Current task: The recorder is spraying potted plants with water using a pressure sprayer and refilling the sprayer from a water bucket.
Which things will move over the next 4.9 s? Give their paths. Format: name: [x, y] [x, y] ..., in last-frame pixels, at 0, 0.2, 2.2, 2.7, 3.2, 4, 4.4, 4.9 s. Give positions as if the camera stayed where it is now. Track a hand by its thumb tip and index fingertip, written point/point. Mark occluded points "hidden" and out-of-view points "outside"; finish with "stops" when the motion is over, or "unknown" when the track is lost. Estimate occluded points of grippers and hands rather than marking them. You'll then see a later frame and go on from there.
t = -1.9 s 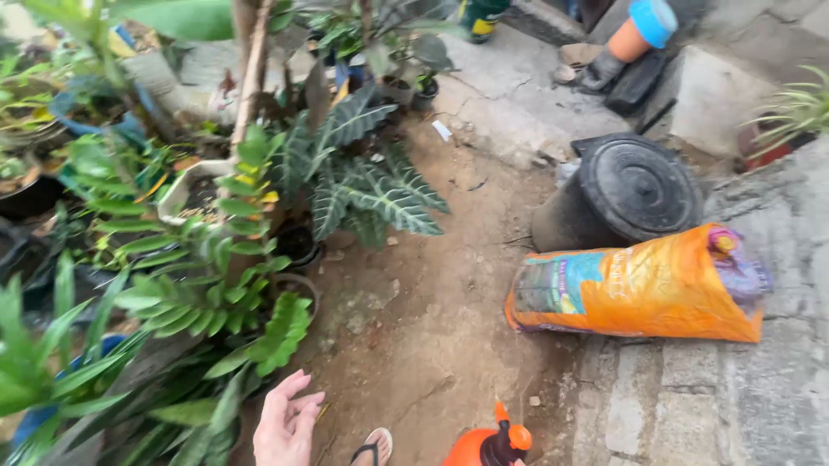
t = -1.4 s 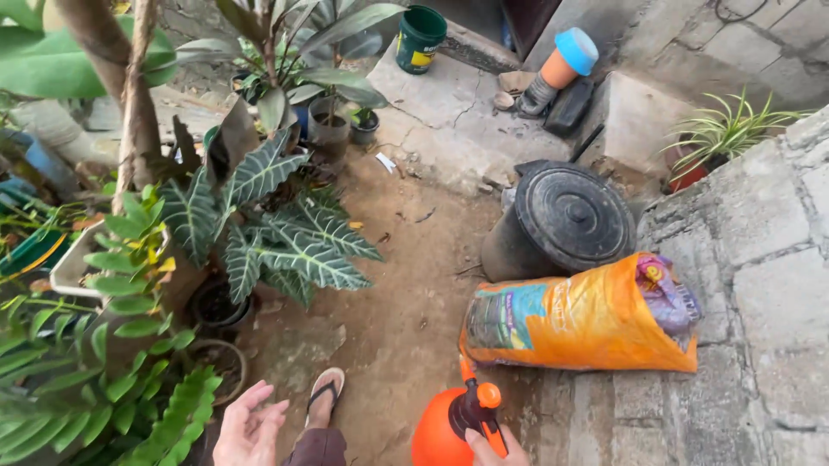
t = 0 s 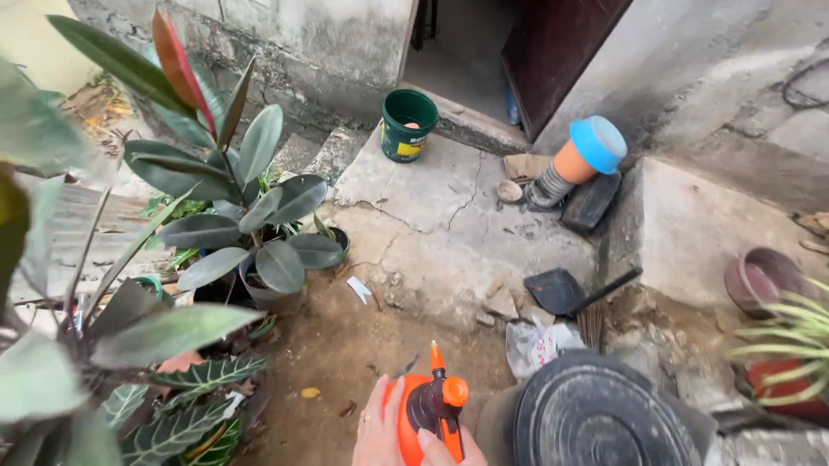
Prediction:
orange sprayer bottle: [412, 417] hidden [452, 115] [410, 111] [379, 84] [374, 105] [353, 127] [325, 119]
black and orange sprayer pump head: [439, 399] hidden hidden hidden [378, 97] [379, 113] [358, 137] [320, 121]

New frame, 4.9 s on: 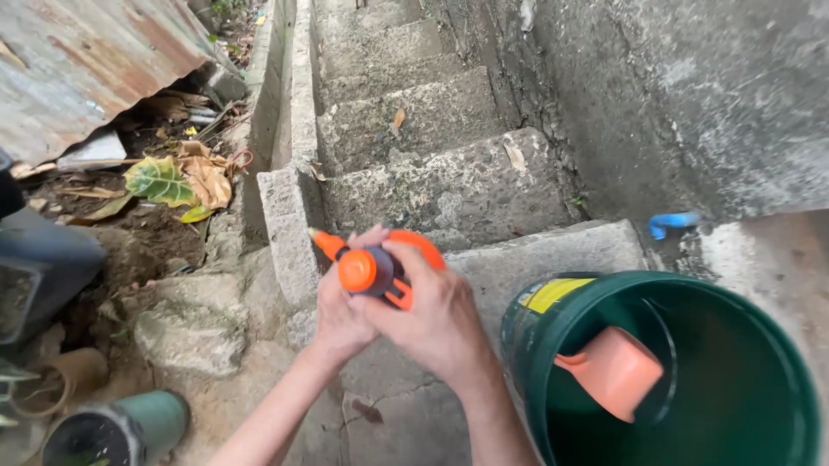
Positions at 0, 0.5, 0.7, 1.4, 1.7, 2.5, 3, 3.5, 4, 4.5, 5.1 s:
orange sprayer bottle: [411, 259] outside outside outside outside [320, 460] [335, 398] [334, 445] outside outside outside
black and orange sprayer pump head: [368, 269] [405, 250] [439, 303] [447, 344] [446, 339] [461, 342] [415, 340] [458, 363] [456, 361] [435, 367] [417, 384]
left hand: [401, 293]/[384, 240] [439, 323]/[369, 250] [449, 351]/[379, 278] [449, 378]/[397, 313] [451, 370]/[400, 311] [434, 374]/[419, 316] [418, 325]/[419, 293] [398, 365]/[401, 299] [407, 405]/[426, 321] [405, 409]/[416, 316] [349, 333]/[362, 294]
right hand: [359, 304]/[384, 242] [377, 275]/[419, 237] [406, 320]/[436, 294] [442, 377]/[453, 330] [446, 387]/[455, 323] [484, 306]/[469, 261] [421, 345]/[415, 322] [414, 391]/[401, 381] [449, 407]/[431, 409] [465, 356]/[452, 327] [440, 437]/[462, 346]

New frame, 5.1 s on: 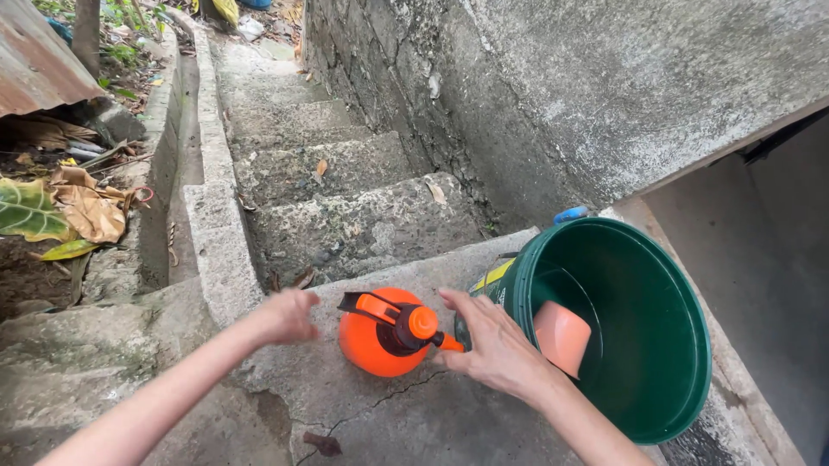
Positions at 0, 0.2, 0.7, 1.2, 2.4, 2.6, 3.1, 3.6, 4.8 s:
orange sprayer bottle: [378, 337] [378, 337] [378, 337] [378, 337] [387, 321] [392, 326] [390, 327] [392, 336] [400, 328]
black and orange sprayer pump head: [407, 326] [409, 328] [418, 329] [423, 320] [421, 323] [419, 326] [426, 323] [420, 323] [431, 323]
left hand: [311, 331]/[320, 296] [322, 308]/[347, 282] [350, 305]/[366, 299] [355, 367]/[387, 336] [378, 346]/[382, 293] [383, 364]/[389, 285] [395, 362]/[383, 286] [395, 362]/[381, 283] [401, 338]/[424, 291]
right hand: [436, 364]/[441, 288] [449, 358]/[451, 308] [443, 350]/[470, 313] [460, 345]/[470, 299] [418, 374]/[448, 356] [394, 374]/[442, 324] [472, 309]/[486, 269] [437, 292]/[414, 293] [450, 364]/[454, 328]

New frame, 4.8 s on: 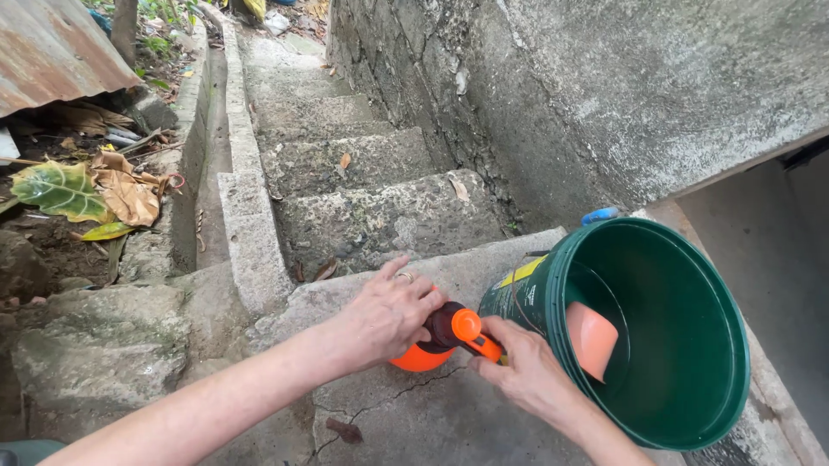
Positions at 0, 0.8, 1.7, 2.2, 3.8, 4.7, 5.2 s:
black and orange sprayer pump head: [453, 326] [454, 328] [462, 326] [484, 266] hidden hidden [307, 341]
salmon-orange plastic water dipper: [591, 339] [591, 339] [591, 339] [591, 339] [583, 319] [586, 340] [553, 336]
left hand: [423, 339]/[449, 294] [417, 295]/[457, 269] [444, 387]/[433, 338] [433, 300]/[415, 272] unknown
right hand: [471, 369]/[474, 332] [449, 370]/[476, 308] [495, 326]/[496, 304] [627, 292]/[631, 269] [604, 335]/[599, 319] [624, 357]/[631, 355] [562, 345]/[587, 359]

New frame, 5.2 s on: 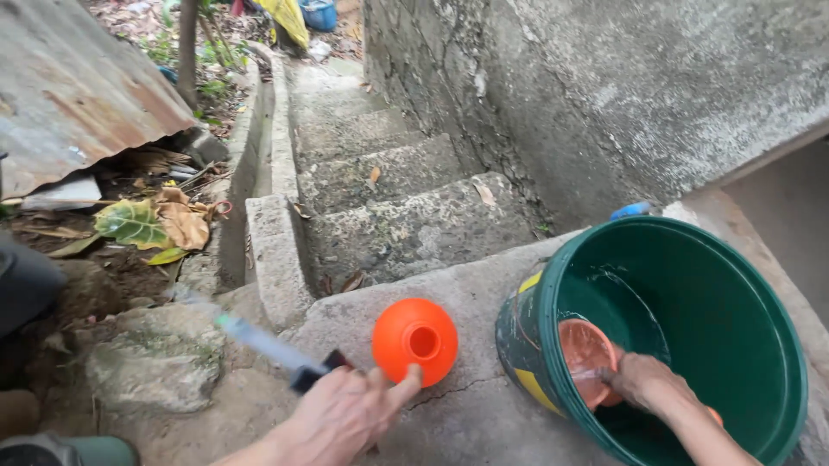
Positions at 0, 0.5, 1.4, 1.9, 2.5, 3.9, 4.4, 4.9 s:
black and orange sprayer pump head: [308, 373] [313, 370] [239, 367] [240, 384] stops
salmon-orange plastic water dipper: [586, 361] [635, 306] [476, 274] [408, 284] [410, 289] [412, 278] [408, 274] [409, 266]
left hand: [368, 408]/[400, 365] [383, 394]/[415, 339] [320, 367]/[343, 333] [333, 362]/[333, 329] [328, 364]/[322, 310] stops
right hand: [596, 372]/[626, 388] [666, 342]/[677, 374] [518, 343]/[521, 351] [444, 336]/[465, 358] [444, 335]/[462, 358] [446, 329]/[472, 343] [442, 324]/[473, 333] [444, 319]/[478, 326]

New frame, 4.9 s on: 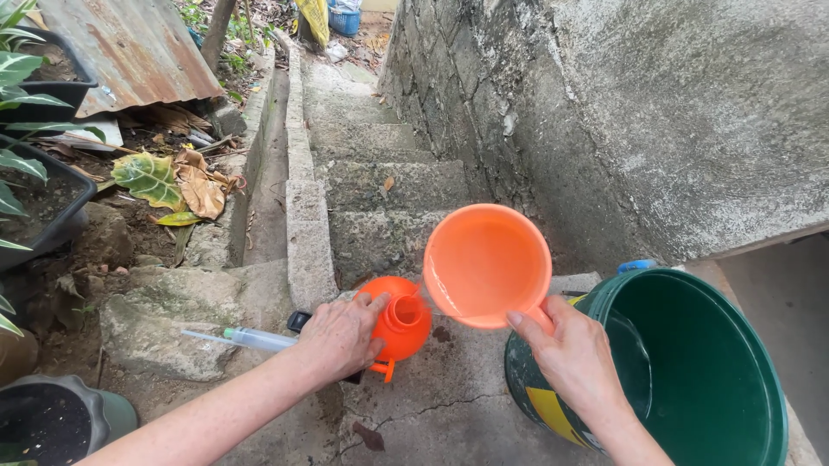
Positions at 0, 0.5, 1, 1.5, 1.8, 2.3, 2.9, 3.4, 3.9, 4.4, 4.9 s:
black and orange sprayer pump head: [297, 344] [296, 344] [295, 343] [296, 343] [296, 344] [297, 343] [296, 343] [296, 343] [283, 341] [272, 336] [274, 332]
salmon-orange plastic water dipper: [487, 265] [488, 263] [493, 256] [490, 256] [485, 255] [480, 254] [467, 257] [444, 264] [671, 282] [619, 353] [591, 349]
left hand: [377, 344]/[382, 292] [376, 345]/[382, 292] [375, 345]/[381, 293] [375, 346]/[380, 293] [376, 346]/[381, 293] [376, 345]/[382, 291] [375, 346]/[382, 292] [373, 346]/[381, 291] [367, 340]/[375, 292] [360, 339]/[367, 296] [360, 333]/[357, 306]
right hand: [515, 314]/[535, 326] [516, 313]/[536, 319] [522, 310]/[544, 314] [520, 312]/[544, 314] [514, 311]/[540, 314] [506, 314]/[535, 318] [493, 323]/[520, 324] [472, 337]/[493, 336] [672, 362]/[697, 341] [623, 384]/[629, 380] [583, 371]/[593, 392]

